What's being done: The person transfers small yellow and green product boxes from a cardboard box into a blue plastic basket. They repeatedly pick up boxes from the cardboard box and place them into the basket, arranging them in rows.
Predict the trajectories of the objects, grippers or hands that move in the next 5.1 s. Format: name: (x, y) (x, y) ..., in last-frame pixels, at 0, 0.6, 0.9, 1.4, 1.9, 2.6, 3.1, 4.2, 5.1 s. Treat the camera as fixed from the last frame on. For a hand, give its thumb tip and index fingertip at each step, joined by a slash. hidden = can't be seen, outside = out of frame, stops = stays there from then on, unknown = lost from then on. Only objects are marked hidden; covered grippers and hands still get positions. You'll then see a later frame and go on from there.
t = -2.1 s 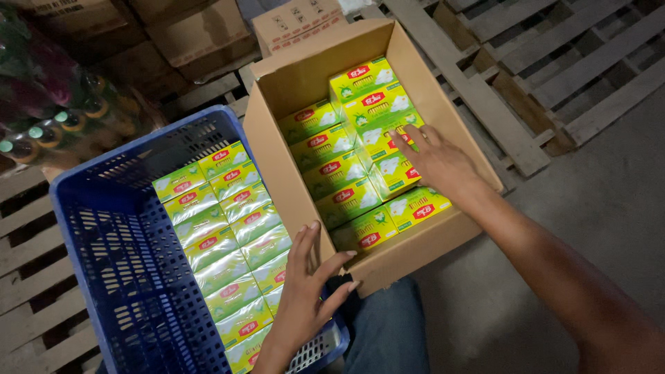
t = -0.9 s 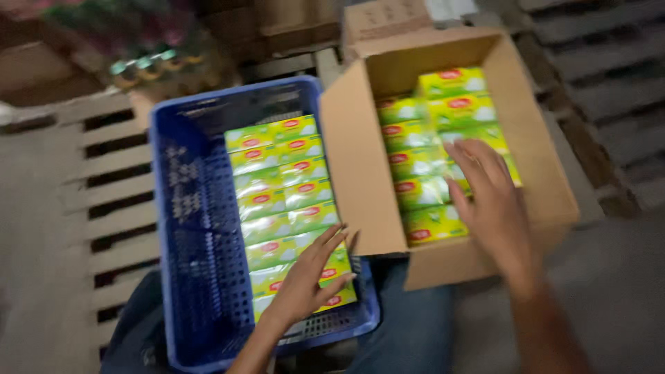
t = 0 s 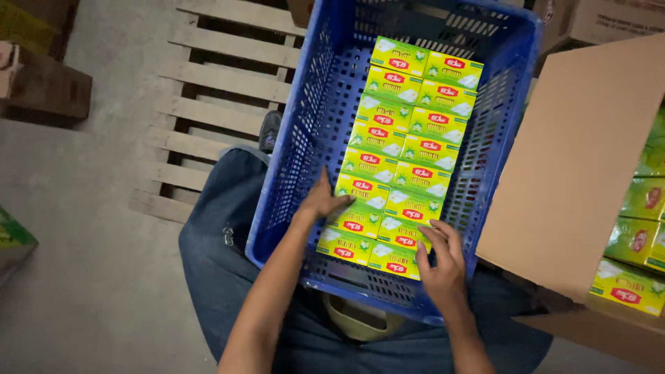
open cardboard box: (608, 197) (608, 197) (608, 197) (608, 197) (608, 197) (619, 195) (608, 187) (624, 192) (591, 180)
yellow-green tea box: (362, 192) (365, 191) (360, 191) (374, 211) (584, 282) outside outside outside outside
left hand: (353, 200)/(326, 170) (364, 207)/(332, 166) (352, 185)/(331, 168) (345, 196)/(331, 200) (442, 221)/(456, 201) (581, 340)/(644, 315) (592, 331)/(626, 306) (592, 316)/(610, 304) (606, 368)/(659, 366)
right hand: (422, 245)/(419, 230) (420, 242)/(419, 226) (421, 245)/(420, 229) (409, 267)/(425, 231) (533, 309)/(621, 252) outside outside (603, 267)/(615, 255) outside

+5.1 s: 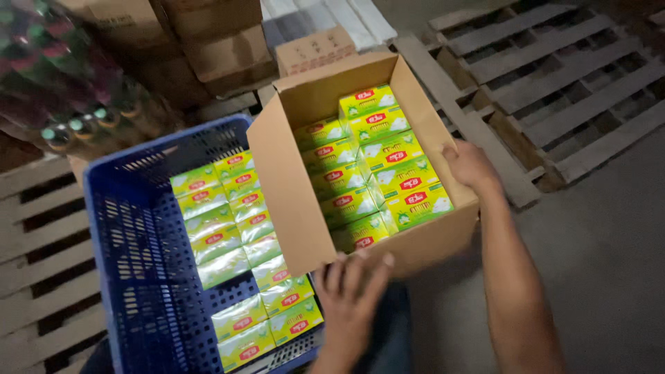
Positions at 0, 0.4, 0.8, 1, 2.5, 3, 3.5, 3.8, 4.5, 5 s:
open cardboard box: (369, 166) (372, 161) (373, 167) (374, 169) (383, 166) (369, 158) (369, 156) (371, 159) (347, 162) (354, 171)
left hand: (377, 286)/(389, 262) (383, 287)/(352, 256) (379, 258)/(301, 218) (392, 255)/(317, 208) (376, 243)/(317, 214) (311, 215)/(282, 186) (286, 180)/(256, 158) (359, 198)/(295, 175) (287, 170)/(263, 151) (319, 233)/(283, 186)
right hand: (444, 147)/(444, 151) (451, 171)/(450, 185) (448, 205)/(438, 204) (446, 208)/(436, 204) (485, 151)/(491, 139) (470, 201)/(468, 204) (418, 232)/(429, 232) (407, 244)/(426, 241) (303, 262)/(308, 248) (439, 185)/(439, 188)

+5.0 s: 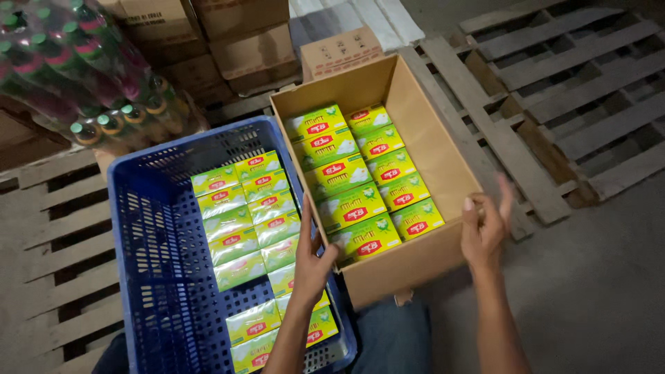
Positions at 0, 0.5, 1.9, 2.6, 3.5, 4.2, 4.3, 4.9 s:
open cardboard box: (376, 177) (379, 173) (395, 171) (402, 166) (402, 166) (402, 166) (402, 166) (388, 188)
yellow-green tea box: (239, 270) (239, 270) (239, 270) (239, 270) (238, 270) (243, 337) (257, 338) (390, 151)
left hand: (342, 244)/(307, 193) (336, 239)/(311, 187) (341, 254)/(317, 222) (222, 308)/(207, 298) (224, 268)/(207, 271) (229, 330)/(220, 290) (242, 331)/(234, 289) (368, 276)/(362, 251)
right hand: (472, 201)/(471, 202) (483, 215)/(473, 227) (375, 203)/(386, 191) (273, 345)/(264, 337) (293, 327)/(287, 320) (242, 368)/(237, 309) (253, 370)/(251, 308) (402, 174)/(400, 125)

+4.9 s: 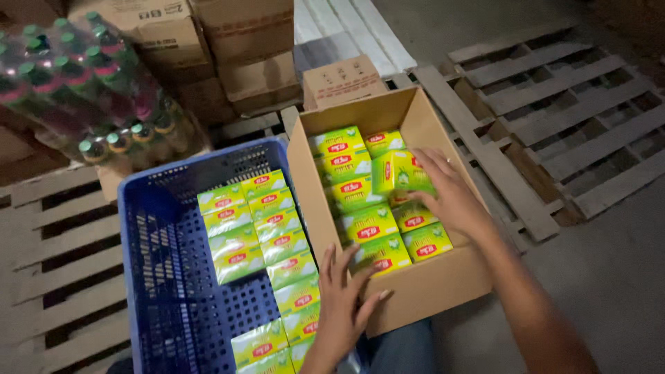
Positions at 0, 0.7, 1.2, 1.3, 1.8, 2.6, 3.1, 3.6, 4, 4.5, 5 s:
open cardboard box: (390, 208) (388, 205) (389, 204) (391, 205) (389, 195) (396, 194) stops
yellow-green tea box: (400, 172) (382, 132) (383, 131) stops
yellow-green tea box: (239, 264) (239, 264) (239, 264) (239, 264) (239, 264) (239, 264) (239, 264) (244, 262) (236, 271) (253, 323) (373, 304)
left hand: (384, 292)/(378, 267) (379, 287)/(375, 276) (377, 287)/(375, 274) (379, 285)/(377, 274) (373, 282)/(374, 270) (315, 333)/(304, 296) (236, 286)/(223, 281) (232, 263)/(211, 264) (226, 274)/(212, 270) (221, 315)/(229, 295) (336, 293)/(347, 267)
right hand: (412, 195)/(410, 149) (396, 148)/(374, 118) (401, 149)/(377, 128) (394, 145)/(378, 126) (393, 152)/(382, 120) (298, 322)/(297, 309) (298, 327)/(291, 311) (298, 325)/(293, 312) (297, 325)/(292, 313) (318, 331)/(318, 329) (373, 333)/(376, 268)

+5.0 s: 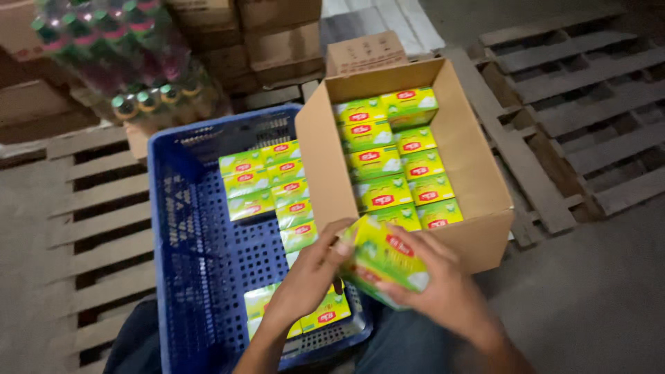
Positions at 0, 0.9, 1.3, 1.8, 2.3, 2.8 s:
open cardboard box: (405, 166) (400, 182) (400, 174) (407, 166) stops
yellow-green tea box: (382, 260) (423, 123) (419, 118) (413, 132) (415, 132) (417, 118)
left hand: (348, 242)/(360, 224) (392, 257)/(374, 239) (391, 254)/(374, 238) (392, 253)/(374, 236) (390, 253)/(374, 238) (387, 262)/(378, 224)
right hand: (379, 285)/(387, 227) (435, 139)/(422, 101) (446, 120)/(417, 98) (434, 145)/(407, 115) (427, 143)/(409, 111) (406, 137)/(405, 112)

